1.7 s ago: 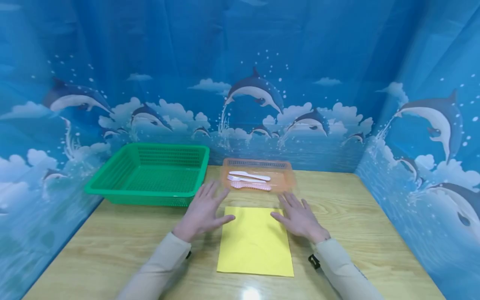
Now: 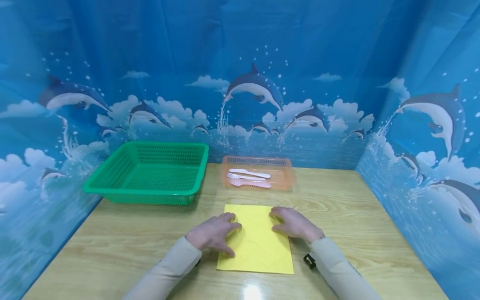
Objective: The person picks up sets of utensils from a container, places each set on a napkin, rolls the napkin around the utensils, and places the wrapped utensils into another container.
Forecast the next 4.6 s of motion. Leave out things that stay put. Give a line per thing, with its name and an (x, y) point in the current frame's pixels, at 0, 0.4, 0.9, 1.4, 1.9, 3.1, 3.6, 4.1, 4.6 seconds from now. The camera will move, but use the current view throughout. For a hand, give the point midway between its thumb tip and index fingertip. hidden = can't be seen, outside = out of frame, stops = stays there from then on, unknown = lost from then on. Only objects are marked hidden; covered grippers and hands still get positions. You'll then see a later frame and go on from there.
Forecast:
left hand: (237, 242) (236, 243) (228, 240) (225, 231) (227, 229) (230, 209) (227, 186) (228, 178) (229, 181)
right hand: (271, 221) (270, 221) (270, 224) (273, 230) (274, 231) (266, 217) (260, 196) (259, 184) (257, 186)

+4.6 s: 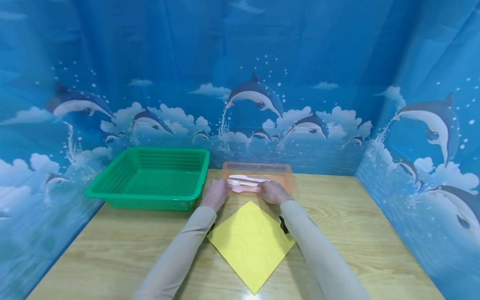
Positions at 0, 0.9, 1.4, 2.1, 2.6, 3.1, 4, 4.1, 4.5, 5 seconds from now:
white plastic spoon: (249, 189) (249, 184) (250, 180) (257, 167) (262, 172) (262, 182) (256, 205) (255, 208) (255, 215) (253, 215)
left hand: (229, 186) (229, 189) (228, 190) (226, 191) (226, 187) (228, 186) (240, 218) (241, 222) (238, 233) (238, 235)
right hand: (257, 191) (256, 197) (252, 188) (258, 174) (258, 174) (256, 180) (250, 201) (250, 204) (250, 210) (248, 211)

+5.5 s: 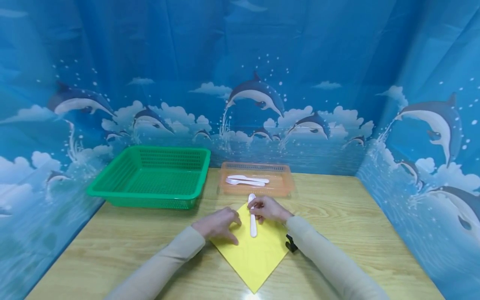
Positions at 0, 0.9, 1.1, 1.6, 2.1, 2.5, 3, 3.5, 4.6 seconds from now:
left hand: (239, 236) (239, 236) (239, 236) (238, 236) (237, 233) (237, 221) (234, 204) (230, 192) (228, 188)
right hand: (248, 211) (248, 219) (248, 220) (248, 219) (248, 215) (249, 208) (250, 202) (254, 190) (252, 195)

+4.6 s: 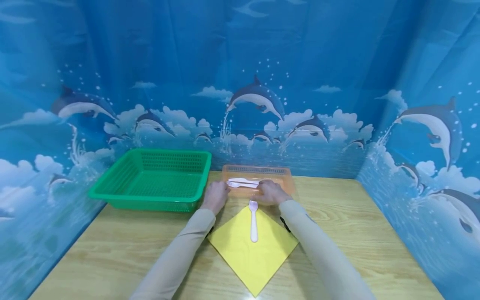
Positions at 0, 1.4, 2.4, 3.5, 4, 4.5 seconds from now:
white plastic fork: (246, 185) (246, 185) (249, 180) (261, 172) (268, 177) (269, 189)
left hand: (228, 191) (228, 191) (228, 192) (227, 191) (230, 180) (239, 201)
right hand: (253, 197) (249, 193) (255, 184) (266, 179) (266, 177) (266, 188)

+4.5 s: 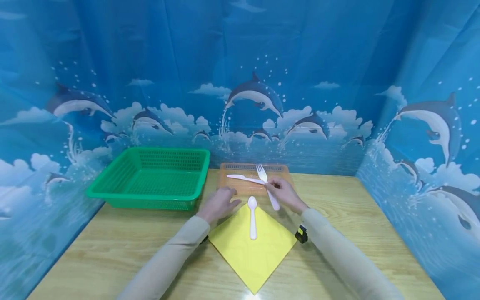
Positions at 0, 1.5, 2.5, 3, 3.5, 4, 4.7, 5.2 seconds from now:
white plastic fork: (268, 187) (261, 218) stops
left hand: (238, 199) (240, 238) (238, 238) (238, 238) (238, 237) (243, 230) (237, 203) (226, 182)
right hand: (265, 186) (261, 209) (259, 209) (259, 209) (263, 207) (266, 203) (262, 188) (259, 182)

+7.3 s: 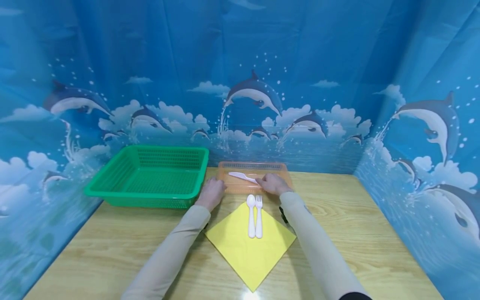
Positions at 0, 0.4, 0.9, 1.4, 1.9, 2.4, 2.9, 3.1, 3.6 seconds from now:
white plastic knife: (248, 178) (251, 176) (253, 171) (256, 163) (260, 172) (264, 178) (260, 183) (259, 186) (252, 203)
left hand: (223, 188) (223, 189) (223, 188) (224, 188) (228, 186) (231, 205) (233, 218) (233, 222) (231, 236)
right hand: (260, 186) (258, 182) (262, 175) (259, 170) (259, 176) (259, 171) (255, 174) (254, 176) (250, 184)

